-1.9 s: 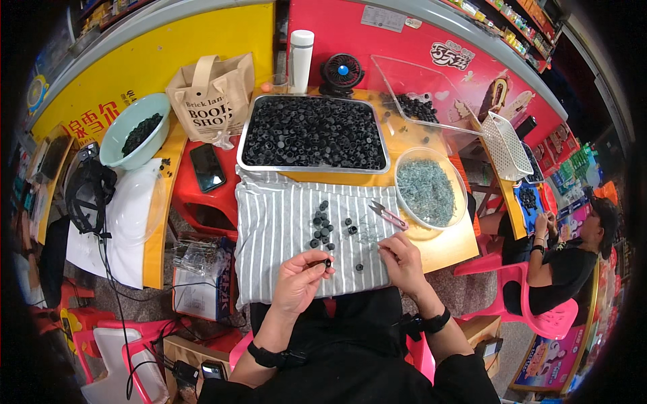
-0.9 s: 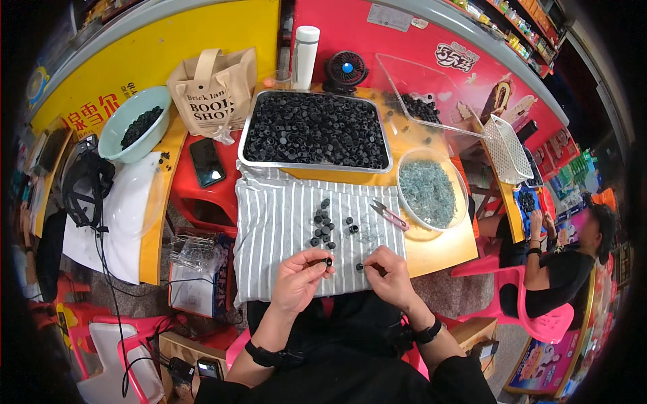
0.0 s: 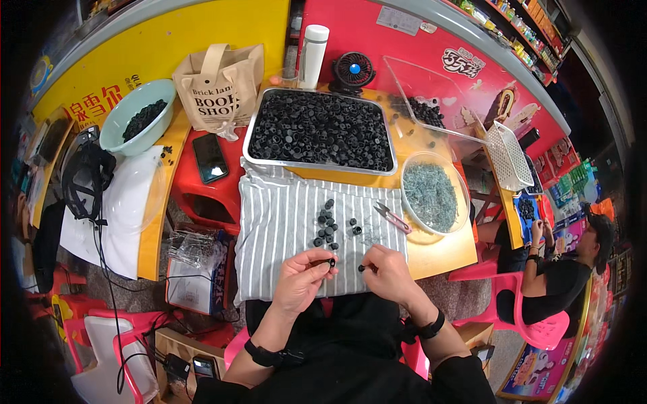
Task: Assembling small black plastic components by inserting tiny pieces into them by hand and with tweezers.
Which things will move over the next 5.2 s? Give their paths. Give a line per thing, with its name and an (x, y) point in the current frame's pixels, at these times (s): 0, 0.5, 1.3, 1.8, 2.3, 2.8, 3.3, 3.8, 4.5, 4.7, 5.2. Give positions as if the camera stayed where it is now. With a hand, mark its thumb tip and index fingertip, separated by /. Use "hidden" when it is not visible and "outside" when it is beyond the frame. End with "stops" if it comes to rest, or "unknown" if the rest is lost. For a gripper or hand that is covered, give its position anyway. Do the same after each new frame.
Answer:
right hand: (369, 267)/(369, 265) (364, 271)/(362, 265) (365, 268)/(368, 264) (339, 273)/(342, 267) (337, 272)/(340, 264) (338, 272)/(343, 267) (333, 273)/(340, 268) (333, 274)/(336, 272) (331, 274)/(334, 273) stops

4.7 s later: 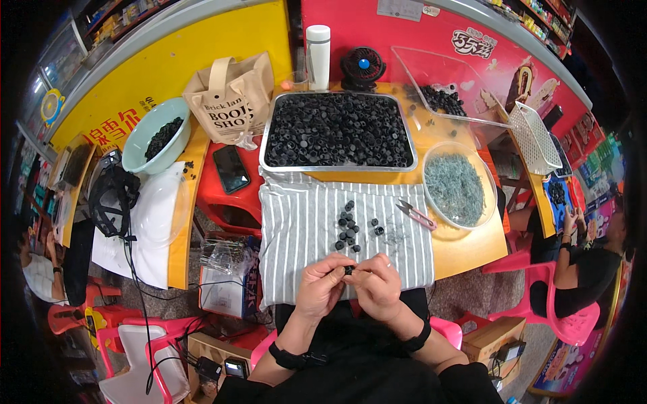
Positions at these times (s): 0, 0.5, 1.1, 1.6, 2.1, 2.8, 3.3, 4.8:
small black plastic cap: (349, 270) (351, 269) (352, 270) (367, 261) hidden hidden hidden hidden
left hand: (342, 269)/(351, 265) (343, 269)/(352, 264) (345, 267)/(354, 262) (340, 261)/(346, 241) (345, 262)/(352, 247) (347, 263)/(355, 252) (349, 264)/(357, 251) (347, 262)/(355, 256)
right hand: (349, 278)/(354, 277) (350, 274)/(359, 275) (351, 277)/(365, 276) (364, 271)/(370, 259) (441, 109)/(440, 103) (350, 154)/(353, 143) (325, 158)/(336, 154) (371, 250)/(362, 241)

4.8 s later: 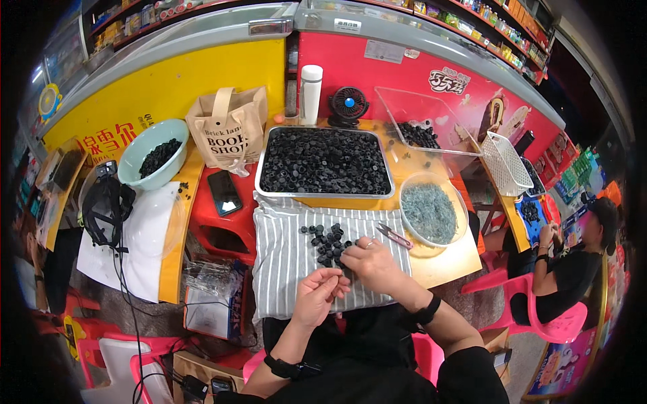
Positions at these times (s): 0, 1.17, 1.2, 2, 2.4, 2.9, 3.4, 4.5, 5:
left hand: (333, 278)/(340, 273) (332, 281)/(337, 271) (332, 281)/(338, 271) (323, 275)/(331, 267) (325, 277)/(333, 269) (324, 276)/(332, 268) stops
right hand: (354, 268)/(347, 260) (341, 292)/(339, 277) (342, 293)/(340, 277) (357, 273)/(354, 268) (365, 264)/(364, 261) (364, 251)/(360, 248) (352, 273)/(351, 269) stops

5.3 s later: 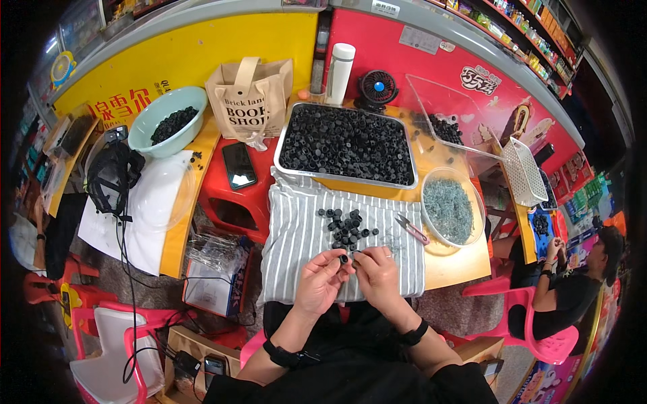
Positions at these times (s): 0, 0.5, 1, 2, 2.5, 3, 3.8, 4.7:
left hand: (334, 261)/(342, 253) (335, 263)/(344, 253) (335, 267)/(343, 258) (338, 269)/(344, 259) (337, 269)/(343, 259) (336, 269)/(342, 260) (341, 270)/(349, 265) (352, 276)/(357, 264)
right hand: (363, 263)/(358, 259) (380, 281)/(383, 270) (375, 279)/(379, 272) (352, 274)/(358, 269) (351, 275)/(357, 269) (352, 278)/(354, 272) (351, 279)/(353, 274) (356, 276)/(357, 275)

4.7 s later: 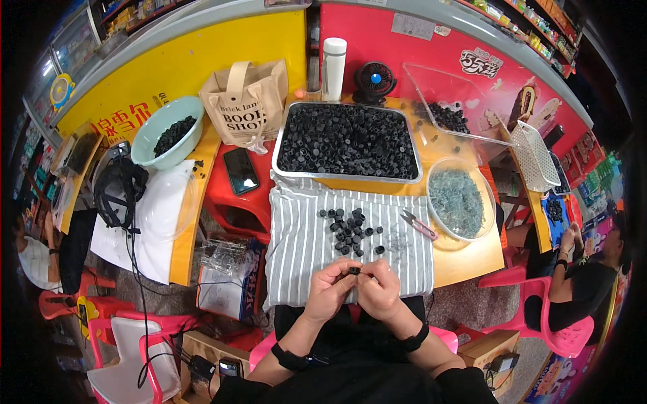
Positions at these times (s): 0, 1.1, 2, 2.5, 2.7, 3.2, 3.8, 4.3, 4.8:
small black plastic cap: (380, 249) (379, 251) (356, 271) (352, 270) (354, 271) (352, 270) (357, 273) hidden hidden
right hand: (359, 278)/(359, 277) (385, 251)/(384, 240) (384, 238)/(381, 235) (411, 261)/(412, 258) (397, 265)/(395, 261) (397, 249)/(398, 248) (377, 276)/(376, 266) (367, 281)/(363, 269) (366, 286)/(367, 280)

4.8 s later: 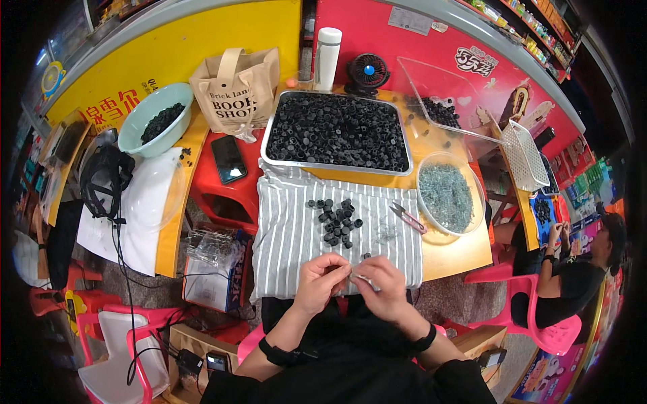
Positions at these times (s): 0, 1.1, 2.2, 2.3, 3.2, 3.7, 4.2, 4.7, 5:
left hand: (346, 266)/(348, 267) (337, 263)/(342, 243) (337, 260)/(345, 243) (337, 262)/(343, 247) (334, 272)/(339, 262) (329, 262)/(334, 248) (334, 260)/(336, 249) stops
right hand: (357, 277)/(359, 271) (370, 252)/(367, 244) (366, 257)/(355, 252) (364, 261)/(355, 255) (358, 257)/(355, 254) (374, 254)/(371, 253) (380, 253)/(380, 251) (371, 258)/(368, 254) (371, 258)/(366, 254)

